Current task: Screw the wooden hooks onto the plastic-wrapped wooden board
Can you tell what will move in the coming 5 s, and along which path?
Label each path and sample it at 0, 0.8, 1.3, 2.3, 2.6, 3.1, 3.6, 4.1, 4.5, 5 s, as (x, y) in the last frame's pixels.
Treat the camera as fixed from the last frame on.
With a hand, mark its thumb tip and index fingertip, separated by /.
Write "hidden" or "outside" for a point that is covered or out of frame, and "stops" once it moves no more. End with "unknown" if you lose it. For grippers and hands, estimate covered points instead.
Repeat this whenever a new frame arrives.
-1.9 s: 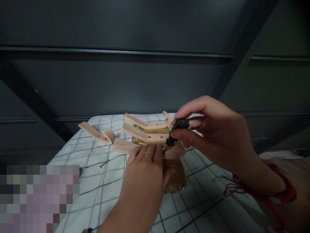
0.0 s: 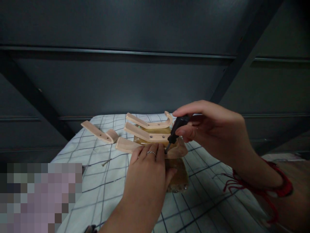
black-handled screwdriver: (175, 132) (177, 130) (175, 132) (179, 137) (179, 130) stops
right hand: (172, 131)/(170, 121) (174, 129)/(177, 119) (171, 133)/(172, 125) (166, 143)/(178, 135) (170, 130)/(178, 121) (179, 125)/(170, 117) (171, 128)/(173, 118) (177, 128)/(176, 120) (173, 135)/(187, 124) (180, 126)/(173, 117)

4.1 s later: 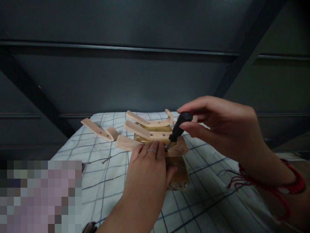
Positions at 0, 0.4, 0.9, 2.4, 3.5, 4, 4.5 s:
right hand: (178, 126)/(177, 118) (174, 132)/(188, 122) (181, 124)/(174, 114) (174, 133)/(184, 123) (172, 136)/(180, 130) (172, 136)/(179, 122) (170, 128)/(173, 113)

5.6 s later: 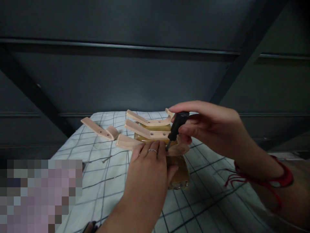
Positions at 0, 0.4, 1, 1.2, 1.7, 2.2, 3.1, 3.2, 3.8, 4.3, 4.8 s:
right hand: (175, 130)/(168, 117) (170, 132)/(184, 121) (176, 130)/(168, 118) (177, 129)/(167, 114) (171, 132)/(185, 124) (176, 132)/(166, 120) (172, 131)/(176, 119) (174, 131)/(170, 121) (170, 134)/(185, 130) (174, 131)/(170, 119) (179, 128)/(173, 121)

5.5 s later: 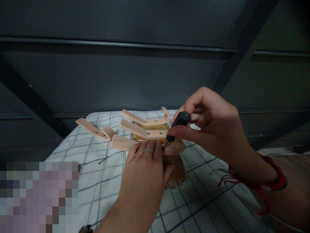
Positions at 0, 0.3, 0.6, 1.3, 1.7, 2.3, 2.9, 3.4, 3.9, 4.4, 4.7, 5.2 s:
black-handled screwdriver: (176, 127) (173, 127) (175, 127) (173, 128) (177, 128) (172, 127) (173, 129) (172, 129) (175, 127) (170, 133) (173, 130) (174, 130)
right hand: (165, 133)/(191, 122) (169, 127)/(167, 116) (165, 129)/(171, 120) (174, 126)/(164, 117) (165, 127)/(187, 126) (174, 128)/(163, 110) (162, 133)/(175, 124) (171, 132)/(161, 120) (166, 125)/(182, 117) (173, 131)/(159, 124) (171, 129)/(168, 120) (164, 131)/(181, 125)

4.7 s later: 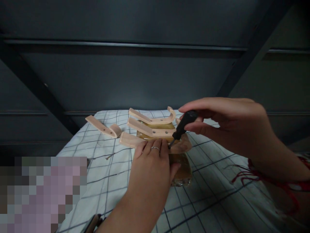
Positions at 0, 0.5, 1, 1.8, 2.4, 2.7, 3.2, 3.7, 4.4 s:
right hand: (180, 127)/(177, 118) (172, 128)/(189, 124) (180, 133)/(170, 124) (173, 127)/(194, 125) (181, 125)/(178, 114) (175, 130)/(185, 124) (172, 125)/(188, 125) (183, 125)/(180, 118) (188, 120)/(175, 111)

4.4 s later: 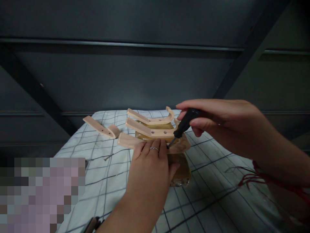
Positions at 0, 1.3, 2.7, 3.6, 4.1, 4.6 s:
black-handled screwdriver: (183, 126) (182, 126) (180, 125) (178, 125) (177, 127) (176, 127)
right hand: (186, 120)/(173, 111) (171, 126)/(191, 124) (176, 121)/(177, 114) (185, 120)/(171, 109) (177, 123)/(184, 122) (176, 126)/(181, 115)

